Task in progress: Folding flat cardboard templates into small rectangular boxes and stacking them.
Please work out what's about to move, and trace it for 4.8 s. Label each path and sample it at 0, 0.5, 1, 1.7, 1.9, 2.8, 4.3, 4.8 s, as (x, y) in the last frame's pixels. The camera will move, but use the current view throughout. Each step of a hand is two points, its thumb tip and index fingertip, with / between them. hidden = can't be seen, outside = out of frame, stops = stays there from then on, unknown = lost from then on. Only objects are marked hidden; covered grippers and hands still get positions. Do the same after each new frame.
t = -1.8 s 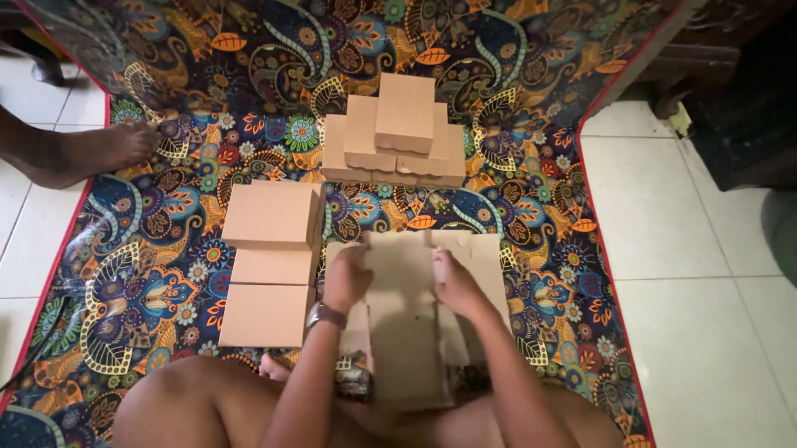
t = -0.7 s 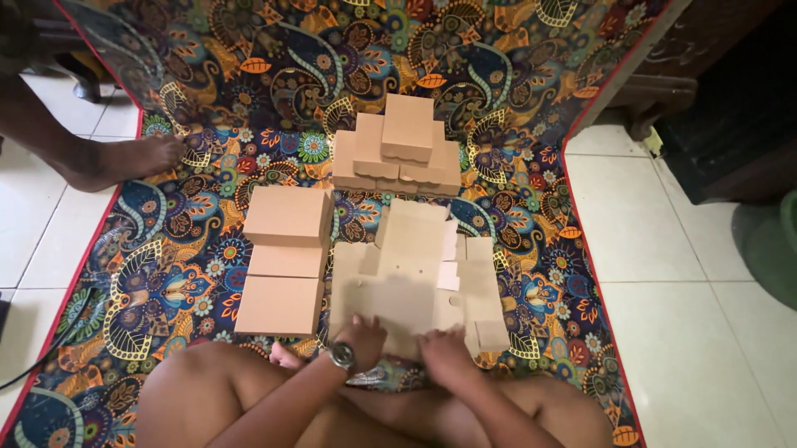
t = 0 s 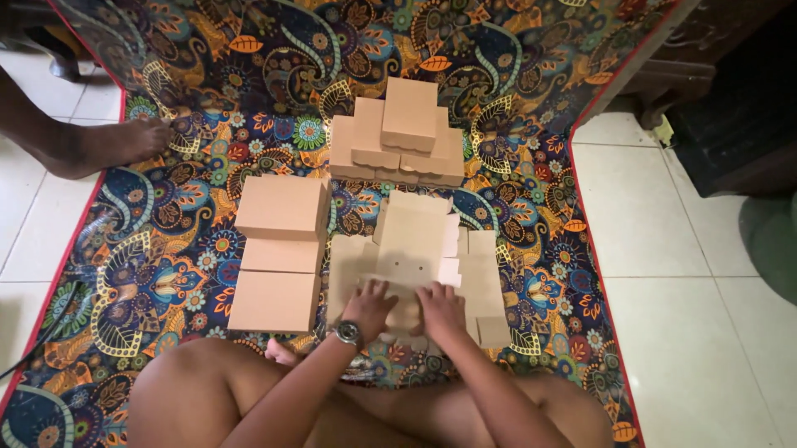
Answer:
brown cardboard box template: (408, 266) (409, 265) (395, 255) (408, 267) (406, 269) (408, 307) (408, 303) (405, 301)
left hand: (384, 329)/(394, 299) (391, 318)/(387, 311) (367, 302)/(377, 288) (383, 301)/(392, 263) (390, 314)/(390, 274) (374, 270)/(356, 243) (376, 258)/(378, 262) (389, 294)/(395, 290)
right hand: (419, 323)/(417, 293) (430, 328)/(420, 312) (431, 308)/(411, 292) (439, 285)/(431, 274) (418, 313)/(423, 265) (442, 305)/(451, 297) (447, 265)/(438, 263) (422, 297)/(410, 275)

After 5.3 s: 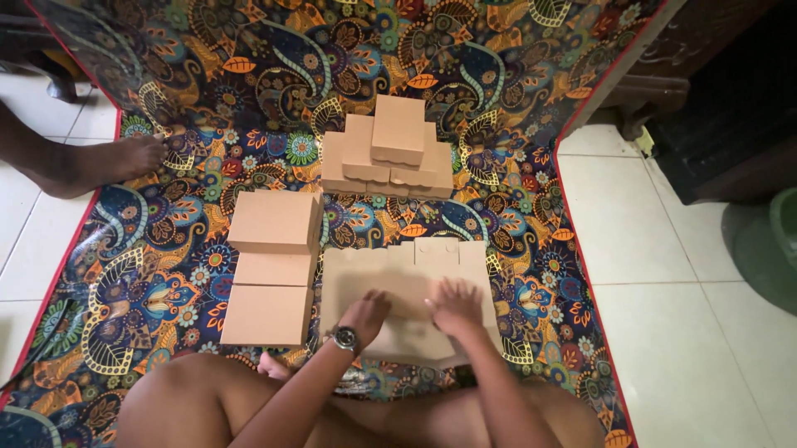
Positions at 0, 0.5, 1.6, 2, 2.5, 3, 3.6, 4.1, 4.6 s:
brown cardboard box template: (406, 314) (408, 325) (411, 304) (403, 282) (405, 279) (407, 276) (407, 276) (406, 280) (394, 272)
left hand: (381, 313)/(387, 308) (361, 272)/(367, 242) (359, 253)/(358, 247) (362, 300)/(339, 286) (361, 319)/(348, 314) (376, 324)/(372, 309) (383, 325)/(380, 324) (379, 319)/(378, 309) (362, 303)/(351, 290)
right hand: (425, 299)/(437, 285) (459, 277)/(462, 273) (368, 390)/(366, 369) (387, 348)/(382, 338) (398, 334)/(399, 337) (389, 329)/(389, 331) (387, 333)/(390, 318) (404, 339)/(391, 331) (434, 315)/(436, 315)

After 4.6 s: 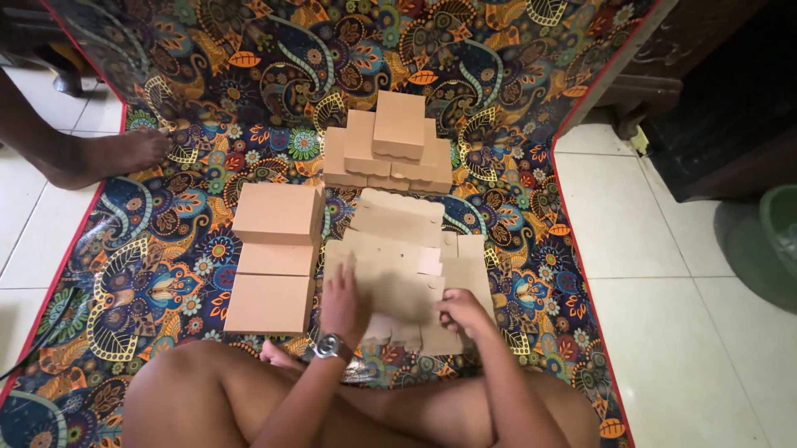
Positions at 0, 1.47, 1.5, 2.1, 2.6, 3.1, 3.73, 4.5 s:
brown cardboard box template: (396, 264) (396, 265) (396, 265) (386, 253) (413, 259) (423, 273) (432, 276) (400, 261)
left hand: (365, 293)/(354, 280) (387, 290)/(391, 280) (380, 281)/(382, 270) (402, 297)/(383, 257) (405, 296)/(404, 291) (385, 288)/(386, 286) (402, 295)/(395, 282) (372, 268)/(368, 263)
right hand: (435, 305)/(437, 306) (416, 307)/(420, 287) (419, 306)/(421, 286) (433, 276)/(450, 260) (433, 268)/(434, 262) (396, 291)/(394, 286) (396, 294)/(395, 290) (431, 276)/(450, 260)

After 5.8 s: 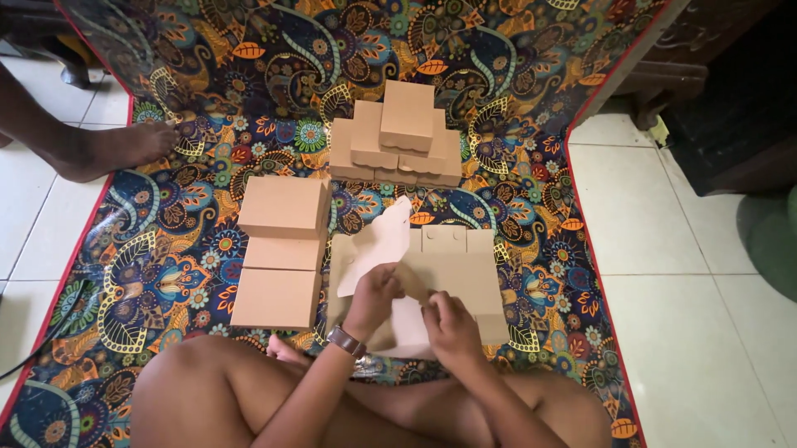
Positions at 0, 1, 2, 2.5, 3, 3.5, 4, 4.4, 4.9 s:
brown cardboard box template: (390, 280) (390, 285) (392, 283) (398, 284) (413, 275) (432, 289) (435, 285) (440, 285) (443, 286)
left hand: (395, 283)/(403, 268) (423, 302)/(423, 290) (423, 300)/(425, 290) (419, 297)/(414, 303) (377, 252)/(381, 250) (416, 272)/(416, 269) (415, 279)/(421, 277) (429, 285)/(428, 280) (437, 289)/(416, 267)
right hand: (426, 312)/(432, 306) (430, 300)/(428, 305) (422, 298)/(422, 297) (429, 295)/(431, 292) (431, 275)/(446, 274) (432, 279)/(432, 284) (432, 282)/(430, 285) (430, 284)/(428, 286) (429, 287)/(431, 277)

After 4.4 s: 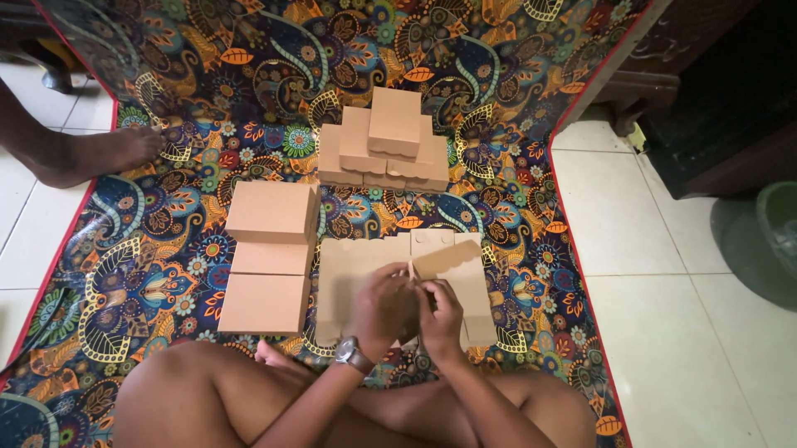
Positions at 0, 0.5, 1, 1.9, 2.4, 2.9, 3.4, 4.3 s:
brown cardboard box template: (426, 286) (429, 288) (434, 292) (390, 283) (386, 284) (384, 284) (387, 285) (409, 280)
left hand: (415, 287)/(413, 282) (423, 291)/(402, 269) (417, 289)/(408, 271) (403, 287)/(397, 287) (416, 297)/(416, 281) (415, 293)/(418, 269) (417, 298)/(421, 277) (414, 345)/(397, 329)
right hand: (416, 286)/(413, 288) (415, 289)/(417, 279) (419, 285)/(423, 286) (431, 282)/(426, 281) (421, 292)/(422, 283) (424, 289)/(420, 277) (422, 291)/(426, 273) (434, 277)/(452, 260)

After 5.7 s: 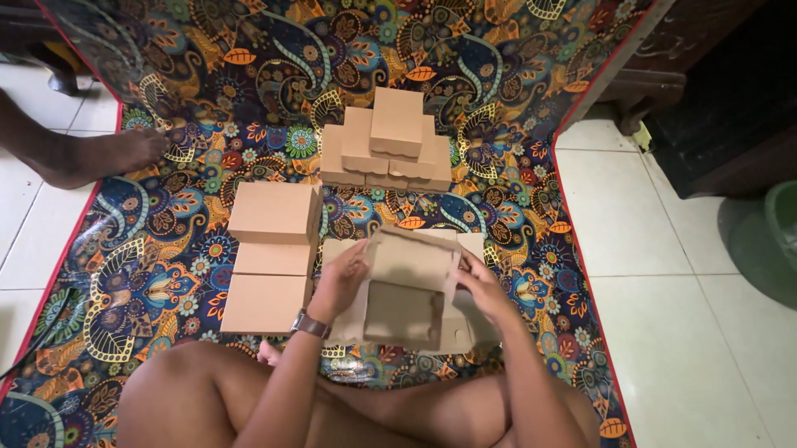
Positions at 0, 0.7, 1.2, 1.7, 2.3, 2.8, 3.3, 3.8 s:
brown cardboard box template: (407, 289) (400, 286) (401, 289) (283, 266) (257, 263) stops
left hand: (365, 266)/(365, 234) (359, 285)/(371, 274) (357, 296)/(374, 282) (262, 266)/(241, 242) (238, 271)/(225, 250) (259, 245)/(248, 221) (269, 251)/(258, 227) (271, 250)/(257, 226)
right hand: (455, 272)/(458, 247) (441, 307)/(431, 284) (442, 304)/(429, 295) (318, 303)/(322, 278) (284, 295)/(284, 278) stops

